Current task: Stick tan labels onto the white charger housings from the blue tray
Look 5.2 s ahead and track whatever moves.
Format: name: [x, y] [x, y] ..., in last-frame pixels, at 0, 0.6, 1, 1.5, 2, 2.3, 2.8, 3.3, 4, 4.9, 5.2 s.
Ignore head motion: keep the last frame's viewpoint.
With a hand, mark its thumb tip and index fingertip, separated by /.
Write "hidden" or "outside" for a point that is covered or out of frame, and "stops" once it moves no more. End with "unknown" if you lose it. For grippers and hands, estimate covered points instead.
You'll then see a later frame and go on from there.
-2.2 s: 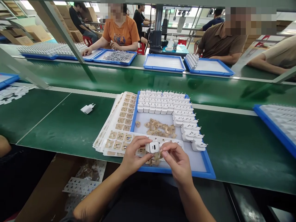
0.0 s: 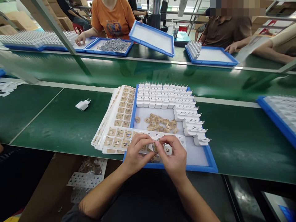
white charger housing: [154, 147] [152, 145] [151, 145] [150, 143] [152, 146] [154, 147] [140, 139] [85, 107] hidden hidden hidden
tan label: [155, 148] [153, 148] [153, 148] [152, 151] [154, 149] [155, 149] [172, 123] hidden hidden hidden hidden
tan label: hidden hidden hidden hidden hidden hidden hidden hidden hidden [149, 148] [160, 146]
left hand: [155, 148]/[154, 141] [151, 149]/[147, 145] [150, 148]/[148, 146] [149, 148]/[151, 149] [152, 149]/[150, 147] [154, 152]/[152, 145] [141, 142]/[140, 129] [91, 109]/[86, 107] [143, 136]/[146, 131] [145, 132]/[151, 126] [165, 122]/[167, 113]
right hand: [158, 142]/[159, 141] [159, 142]/[153, 138] [155, 143]/[152, 140] [154, 145]/[154, 142] [158, 145]/[152, 139] [160, 143]/[157, 144] [175, 127]/[173, 121] [162, 135]/[159, 130] [162, 136]/[160, 137] [156, 145]/[154, 147] [165, 144]/[164, 146]

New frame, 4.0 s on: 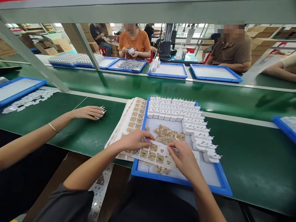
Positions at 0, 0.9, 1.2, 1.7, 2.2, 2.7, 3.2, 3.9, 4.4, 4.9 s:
white charger housing: [187, 130] [187, 130] [187, 130] [185, 133] [165, 155] [165, 152] [163, 154] stops
tan label: hidden [158, 157] [169, 157] [173, 154] [170, 167] [168, 161] [165, 155] [164, 155] [163, 155] [161, 156]
left hand: [152, 145]/[155, 141] [154, 141]/[160, 137] [173, 134]/[175, 126] [182, 137]/[182, 130] [165, 164]/[165, 149] [162, 159]/[163, 146] [163, 158]/[163, 148] [163, 158]/[163, 149] [161, 157]/[161, 150] [159, 157]/[158, 153]
right hand: [170, 147]/[168, 149] [165, 156]/[163, 157] [174, 156]/[173, 158] [176, 158]/[176, 159] [174, 166]/[175, 167] [174, 156]/[174, 157] [171, 151]/[171, 152] [169, 152]/[170, 152] [163, 153]/[169, 144] [164, 152]/[160, 144]

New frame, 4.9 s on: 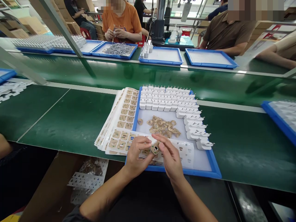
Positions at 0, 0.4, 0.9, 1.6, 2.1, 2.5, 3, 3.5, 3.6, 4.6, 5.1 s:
white charger housing: [154, 146] [155, 148] [155, 149] [112, 116] [82, 108] stops
tan label: [155, 149] [156, 152] [156, 152] [172, 131] hidden hidden hidden hidden hidden hidden hidden
left hand: [153, 149]/[151, 146] [153, 150]/[153, 149] [154, 152]/[153, 148] [113, 120]/[107, 113] [90, 105]/[80, 104] [152, 145]/[159, 132] [156, 149]/[164, 138] [158, 155]/[167, 143] [159, 158]/[168, 144] [155, 156]/[163, 146] [154, 156]/[162, 151]
right hand: [158, 144]/[153, 136] [157, 145]/[152, 141] [160, 146]/[156, 142] [175, 134]/[172, 130] [170, 137]/[169, 139] [173, 138]/[172, 139] [160, 150]/[155, 150] [167, 153]/[165, 154] [165, 154]/[165, 155] [166, 162]/[165, 151] [172, 146]/[165, 144]

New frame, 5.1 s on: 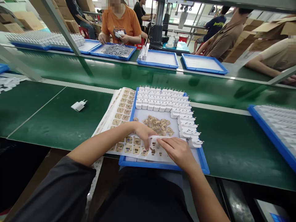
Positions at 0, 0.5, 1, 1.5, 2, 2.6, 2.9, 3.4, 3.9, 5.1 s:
white charger housing: hidden [176, 114] [176, 114] [176, 114] [171, 117] [149, 141] [152, 144] [152, 148] [152, 149] [150, 151]
tan label: [154, 141] [171, 145] [162, 146] [167, 145] [167, 145] [156, 159] [154, 155] [155, 149] [154, 149] [152, 154]
left hand: [148, 152]/[156, 148] [166, 140]/[166, 140] [163, 146]/[158, 149] [170, 118]/[171, 112] [170, 120]/[166, 113] [150, 149]/[146, 136] [149, 149]/[147, 139] [151, 154]/[152, 142] [151, 154]/[153, 143] [149, 156]/[150, 151]
right hand: [165, 143]/[158, 141] [174, 140]/[172, 138] [165, 144]/[162, 140] [173, 145]/[171, 146] [174, 146]/[172, 146] [160, 156]/[159, 157] [159, 153]/[159, 154] [160, 144]/[160, 144] [159, 145]/[159, 146] [156, 147]/[151, 144]

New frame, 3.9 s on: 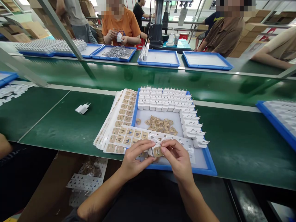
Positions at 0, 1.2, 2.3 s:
white charger housing: [155, 150] [154, 153] [149, 147]
tan label: [157, 151] [155, 156] [150, 158]
left hand: [154, 156]/[156, 144] [153, 158]/[153, 153] [146, 152]/[144, 140]
right hand: [162, 147]/[162, 148] [159, 149]/[154, 146] [157, 161]/[153, 163]

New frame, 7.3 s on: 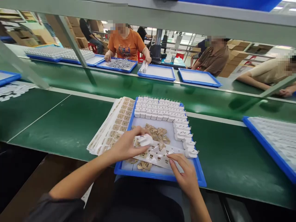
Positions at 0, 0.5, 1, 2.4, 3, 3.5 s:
white charger housing: [146, 141] hidden hidden [145, 154] stops
tan label: hidden hidden hidden [150, 167] [151, 157] [148, 156]
white backing strip of tan labels: [150, 154] [146, 152] [146, 149] stops
left hand: [148, 146]/[146, 138] [130, 148]/[134, 147] [136, 148]/[138, 146] [149, 165]/[148, 144] [145, 161]/[147, 149] [145, 163]/[146, 150]
right hand: [171, 160]/[167, 157] [143, 155]/[141, 147] [143, 149]/[142, 150] [155, 161]/[156, 162] [156, 152]/[157, 152] [153, 153]/[153, 154]

